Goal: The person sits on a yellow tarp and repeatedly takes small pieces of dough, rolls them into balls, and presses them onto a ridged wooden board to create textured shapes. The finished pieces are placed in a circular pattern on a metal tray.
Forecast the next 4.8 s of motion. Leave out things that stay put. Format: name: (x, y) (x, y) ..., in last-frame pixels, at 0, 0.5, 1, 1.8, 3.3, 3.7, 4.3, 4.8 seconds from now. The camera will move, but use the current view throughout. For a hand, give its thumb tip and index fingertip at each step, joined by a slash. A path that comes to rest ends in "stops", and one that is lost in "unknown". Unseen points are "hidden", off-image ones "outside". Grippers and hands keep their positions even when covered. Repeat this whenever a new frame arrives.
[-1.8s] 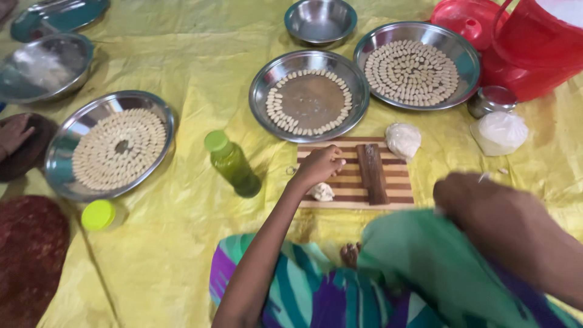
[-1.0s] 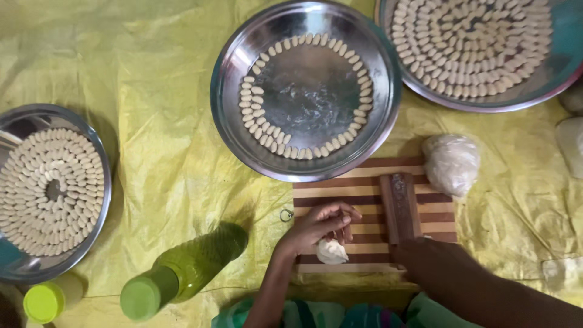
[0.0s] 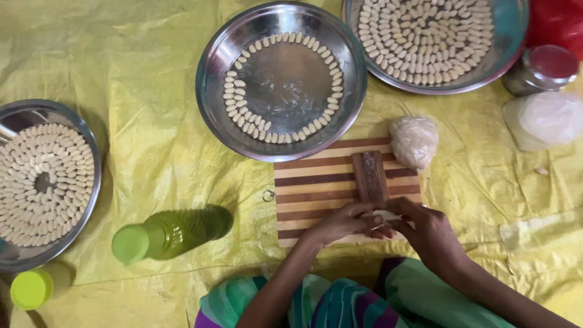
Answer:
lump of dough: (384, 217) (399, 237) (387, 205) hidden (380, 209) (386, 214) (388, 226) (321, 200)
left hand: (379, 220)/(394, 205) (398, 235)/(405, 203) (395, 200)/(388, 185) (401, 182)/(393, 159) (395, 220)/(395, 210) (404, 224)/(402, 215) (407, 238)/(404, 229) (321, 205)/(318, 192)
right hand: (394, 223)/(389, 204) (412, 238)/(407, 226) (405, 210)/(405, 200) (394, 186)/(389, 182) (408, 229)/(399, 211) (420, 233)/(413, 226) (440, 234)/(430, 224) (446, 201)/(437, 192)

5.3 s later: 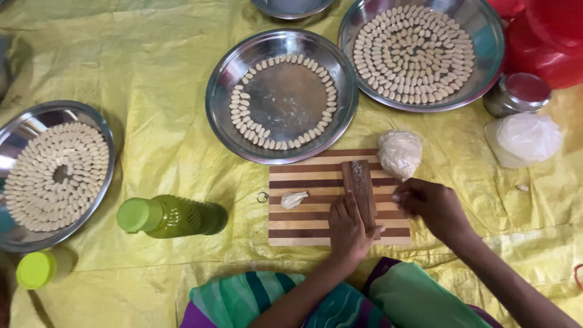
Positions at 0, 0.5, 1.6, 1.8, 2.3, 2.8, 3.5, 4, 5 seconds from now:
small dough piece: (396, 198) (398, 196) (388, 185) (386, 183) (381, 190) (384, 190) (383, 192) (385, 186) (385, 191)
left hand: (382, 228)/(347, 190) (361, 225)/(334, 194) (355, 212)/(352, 202) (356, 214)/(351, 203) (359, 215)/(352, 208) (360, 216)/(351, 210) (361, 216)/(353, 211) stops
right hand: (401, 197)/(398, 197) (396, 200)/(392, 193) (381, 185)/(378, 181) (384, 187)/(381, 181) (384, 188)/(383, 185) (384, 188)/(383, 185) (385, 187)/(382, 185) (386, 184)/(382, 181) (387, 187)/(386, 185)

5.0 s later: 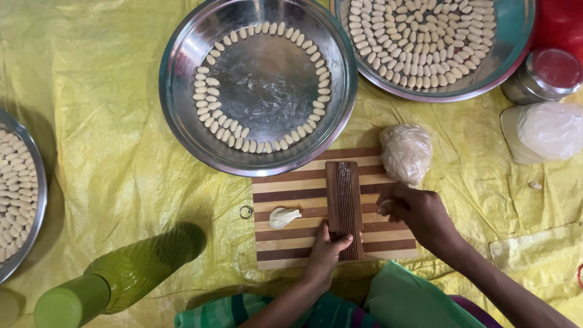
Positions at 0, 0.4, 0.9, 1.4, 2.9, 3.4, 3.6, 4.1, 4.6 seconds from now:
ridged wooden board: (344, 210) (345, 211) (345, 212) (346, 213) (354, 216) stops
small dough piece: (383, 209) (382, 208) (380, 208) (382, 204) (352, 192) (348, 188) (349, 180) (346, 168) (258, 143)
left hand: (353, 236)/(343, 223) (353, 237)/(341, 225) (354, 238)/(341, 225) (354, 240)/(345, 226) (358, 245)/(349, 228) (357, 246)/(350, 229) (356, 247)/(349, 232) stops
right hand: (386, 204)/(384, 200) (382, 209)/(382, 203) (382, 211)/(382, 208) (380, 207)/(378, 201) (352, 186)/(360, 174) (353, 195)/(352, 185) (352, 180)/(354, 176) (353, 165)/(348, 165) (266, 140)/(262, 135)

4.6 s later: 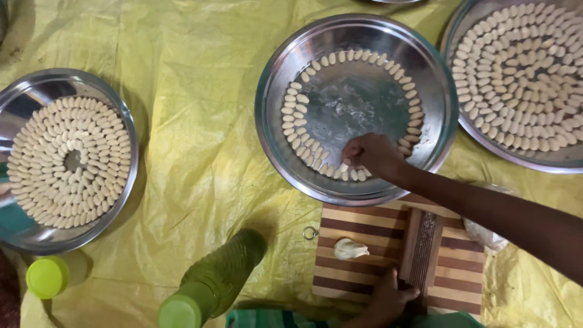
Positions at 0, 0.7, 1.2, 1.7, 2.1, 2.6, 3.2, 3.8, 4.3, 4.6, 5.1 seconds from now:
ridged wooden board: (420, 255) (424, 258) (423, 245) (423, 248) (424, 249) (424, 250) (421, 246) (420, 246) (411, 248) stops
lump of dough: (349, 249) (349, 249) (345, 249) (346, 236) (345, 233) (349, 232) (358, 236) (369, 260) (367, 253) stops
small dough piece: (343, 168) (330, 160) stops
small dough piece: hidden hidden hidden hidden hidden hidden hidden hidden hidden (475, 293) (470, 279)
left hand: (417, 291)/(404, 271) (419, 295)/(406, 273) (419, 294)/(413, 271) (419, 292)/(412, 270) (419, 290)/(409, 269) (419, 291)/(407, 266) (415, 289)/(406, 267) (414, 290)/(408, 262) (408, 276)/(405, 256) stops
right hand: (349, 164)/(345, 158) (339, 151)/(337, 150) (361, 256)/(352, 241) (366, 247)/(357, 234) (365, 244)/(362, 233) (374, 241)/(360, 227) (377, 252)/(373, 243) (383, 268)/(382, 256) (453, 284)/(448, 266) (471, 295)/(467, 289) (474, 284)/(476, 272)

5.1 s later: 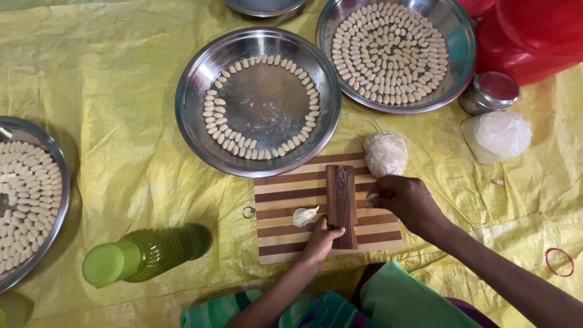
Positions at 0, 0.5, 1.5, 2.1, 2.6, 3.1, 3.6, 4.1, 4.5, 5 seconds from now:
small dough piece: (372, 198) (368, 187) stops
left hand: (345, 229)/(341, 221) (348, 231)/(344, 220) (349, 229)/(342, 216) (349, 229)/(338, 219) (349, 229)/(338, 219) (349, 230)/(331, 221) (349, 229)/(338, 219) (349, 229)/(332, 220) (350, 230)/(328, 223) (348, 230)/(340, 219)
right hand: (375, 200)/(375, 192) (369, 185)/(365, 183) (366, 186)/(368, 180) (363, 189)/(367, 189) (367, 188)/(367, 183) (367, 183)/(362, 180) (367, 188)/(365, 181) (371, 181)/(364, 178) (368, 191)/(366, 180) (368, 188)/(364, 183)

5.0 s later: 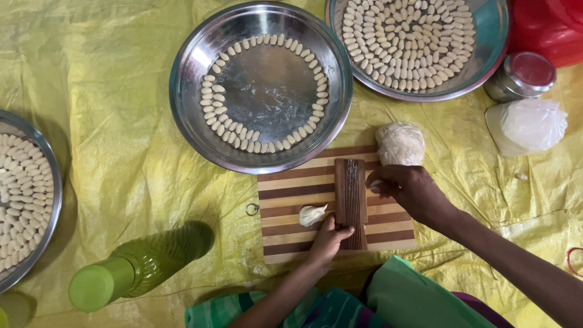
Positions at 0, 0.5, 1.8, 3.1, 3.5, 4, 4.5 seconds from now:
ridged wooden board: (351, 204) (352, 205) (358, 212) (357, 218) (357, 219) (355, 219) (360, 222)
small dough piece: (375, 186) (378, 194) (358, 196) (352, 182) (352, 181) (350, 178) (289, 145)
left hand: (354, 228)/(345, 214) (353, 229)/(340, 216) (363, 236)/(353, 225) (362, 242)/(353, 237) (361, 241)/(353, 237) (359, 243)/(344, 238) (361, 252)/(347, 245)
right hand: (378, 187)/(373, 181) (378, 194)/(377, 185) (357, 199)/(361, 188) (359, 190)/(357, 176) (356, 182)/(354, 175) (358, 177)/(357, 173) (291, 142)/(289, 140)

